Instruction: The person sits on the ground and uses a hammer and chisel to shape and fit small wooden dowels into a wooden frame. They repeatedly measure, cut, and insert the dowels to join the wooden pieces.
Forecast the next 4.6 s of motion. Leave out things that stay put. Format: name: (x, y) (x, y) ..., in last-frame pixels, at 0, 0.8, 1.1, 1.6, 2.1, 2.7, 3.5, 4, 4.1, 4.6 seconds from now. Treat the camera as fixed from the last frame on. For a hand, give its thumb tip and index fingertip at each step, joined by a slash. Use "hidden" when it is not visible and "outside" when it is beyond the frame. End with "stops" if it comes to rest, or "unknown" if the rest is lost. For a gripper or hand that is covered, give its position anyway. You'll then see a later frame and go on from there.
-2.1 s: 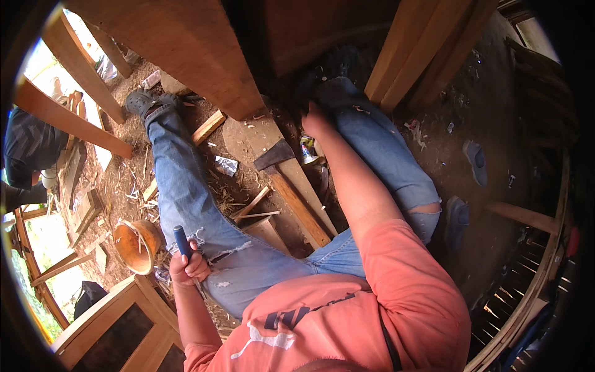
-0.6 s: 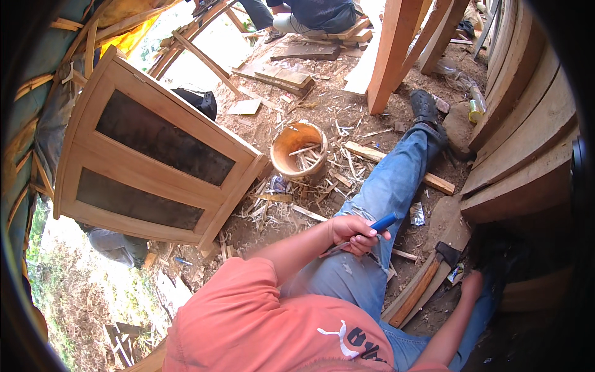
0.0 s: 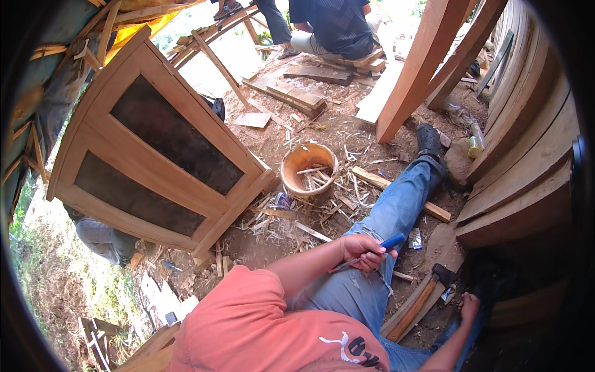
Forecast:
hatchet with wooden handle: (420, 299) (420, 299) (420, 299) (433, 303) (433, 283) (474, 333) (465, 316) (459, 321) (460, 317) (460, 314)
blue-handled chisel: (372, 253) (368, 253) (368, 252) (367, 250) (352, 251) (382, 223) (460, 253) hidden hidden hidden
left hand: (382, 250)/(393, 256) (377, 245)/(389, 253) (379, 242)/(390, 250) (381, 241)/(391, 246) (364, 234)/(376, 238) (394, 206)/(408, 207) (466, 265)/(462, 254) (409, 290)/(408, 286) (409, 293)/(411, 289) (412, 298)/(415, 293)
right hand: (466, 292)/(464, 294) (408, 314)/(423, 318) (401, 311)/(412, 317) (420, 323)/(434, 322) (427, 309)/(436, 300) (453, 343)/(454, 333) (463, 309)/(460, 306) (464, 310)/(456, 308) (464, 308)/(457, 306) (465, 304)/(458, 304)

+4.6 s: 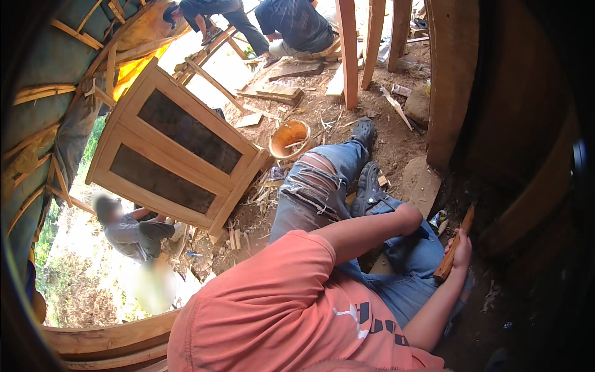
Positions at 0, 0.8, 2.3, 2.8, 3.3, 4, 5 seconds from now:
hatchet with wooden handle: (457, 240) (461, 236) (435, 226) (425, 216) (429, 213) (428, 209) (429, 214)
blue-handled chisel: hidden (287, 93) (252, 121) (279, 195) (264, 138) (335, 124) (360, 153)
left hand: (403, 233)/(407, 229) (284, 105)/(283, 103) (259, 128)/(255, 125) (283, 200)/(279, 202) (275, 141)/(274, 141) (341, 130)/(343, 129) (363, 159)/(366, 157)
right hand: (461, 229)/(455, 232) (463, 225)/(456, 230) (428, 223)/(428, 230) (419, 218)/(418, 223) (426, 211)/(423, 217) (426, 206)/(422, 211) (425, 213)/(425, 221)

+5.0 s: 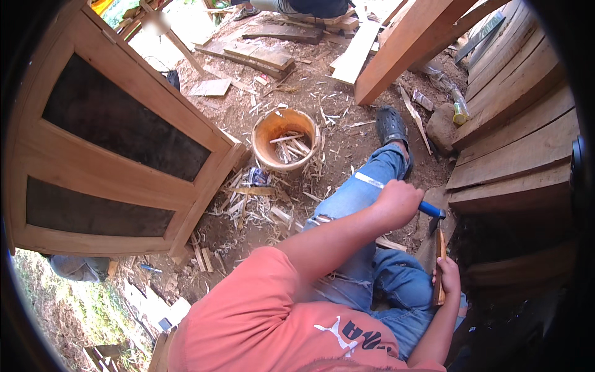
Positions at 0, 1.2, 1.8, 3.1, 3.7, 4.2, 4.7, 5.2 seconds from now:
hatchet with wooden handle: (440, 256) (426, 245) (425, 245) (444, 245) (445, 244) (435, 250) stops
blue-handled chisel: (404, 197) (386, 194) hidden (415, 264) (420, 261) stops
left hand: (407, 206)/(409, 203) (382, 205)/(382, 200) unknown
right hand: (440, 258)/(437, 264) (426, 247)/(422, 252) (425, 247)/(422, 252) (443, 245)/(439, 247) (445, 250)/(445, 244) (433, 257)/(441, 249) stops

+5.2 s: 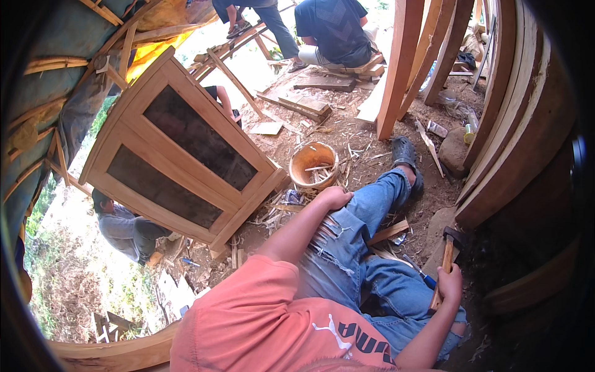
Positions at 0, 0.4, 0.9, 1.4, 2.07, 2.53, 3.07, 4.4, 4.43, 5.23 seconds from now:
long thin wooden stick: hidden hidden hidden (320, 167) (330, 162) (404, 234) (443, 245) (425, 239) (425, 240) (417, 218)
left hand: (352, 195)/(342, 198) (349, 189)/(343, 190) (293, 181)/(295, 183) (317, 185)/(317, 181) (302, 156)/(307, 155) (374, 206)/(381, 204) (418, 220)/(424, 217) (413, 226)/(415, 216) (413, 228)/(415, 218) (401, 192)/(401, 185)
right hand: (440, 269)/(449, 265) (441, 268)/(449, 265) (444, 269)/(452, 267) (448, 272)/(454, 270) (447, 267)/(455, 265) (427, 272)/(440, 259) (485, 292)/(495, 283) (433, 259)/(433, 255) (433, 260)/(433, 255) (426, 254)/(429, 246)

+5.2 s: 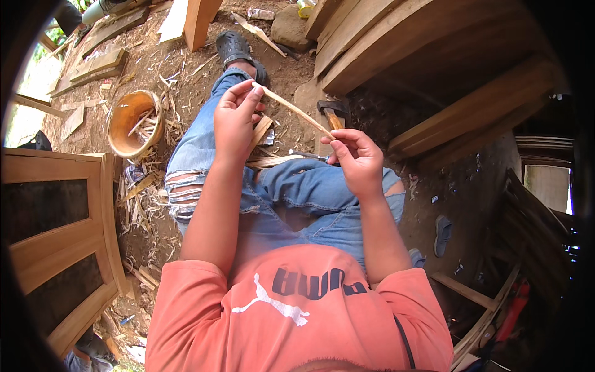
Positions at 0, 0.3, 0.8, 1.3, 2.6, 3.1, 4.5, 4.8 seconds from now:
hatchet with wooden handle: (337, 126) (337, 126) (340, 134) (356, 138) (353, 158) stops
blue-handled chisel: (314, 156) (314, 156) (314, 156) (314, 156) (314, 156) (314, 156) (265, 79) (267, 76)
long thin wooden stick: (294, 110) (286, 125) (283, 138) (272, 117) (272, 164) (266, 156) (232, 93) (235, 97)
left hand: (260, 89)/(254, 82) (273, 99)/(262, 89) (288, 128)/(298, 108) (276, 122)/(275, 109) (293, 173)/(290, 161) (295, 159)/(295, 159) (238, 94)/(237, 93) (242, 94)/(239, 92)
right hand: (333, 143)/(331, 133) (324, 156)/(323, 148) (329, 152)/(340, 137) (365, 156)/(364, 134) (362, 155)/(362, 156) (347, 157)/(350, 156) (281, 160)/(279, 162) (256, 170)/(258, 170)

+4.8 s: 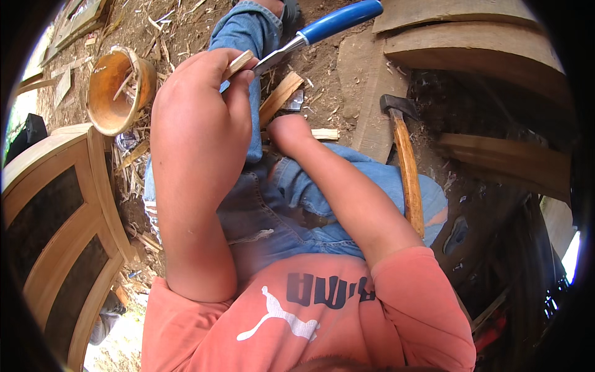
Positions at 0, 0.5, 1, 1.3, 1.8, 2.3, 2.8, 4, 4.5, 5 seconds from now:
blue-handled chisel: (299, 40) (343, 59) (429, 122) (430, 165) (368, 123) (369, 133) (362, 133) hidden hidden hidden
long thin wooden stick: (235, 67) (272, 78) (321, 157) (359, 202) (323, 147) hidden hidden (375, 175) (372, 179) (373, 196)
short pale wooden stick: (311, 135) (321, 137) (456, 371) (435, 360) (433, 336) (422, 329) (405, 330) (369, 250) (369, 255) (382, 273)
left hand: (244, 72)/(240, 66) (287, 88)/(287, 83) (374, 147)/(376, 132) (397, 180)/(400, 177) (354, 134)/(353, 129) (366, 141)/(359, 144) (348, 145)/(341, 140) (401, 145)/(413, 139) (404, 150)/(419, 142) (414, 181)/(427, 165)
right hand: (275, 140)/(277, 138) (274, 126)/(275, 123) (408, 250)/(417, 249) (371, 278)/(372, 276) (387, 270)/(393, 272) (395, 252)/(398, 255) (372, 248)/(373, 248) (365, 215)/(376, 199) (356, 202)/(349, 198) (438, 178)/(423, 165)

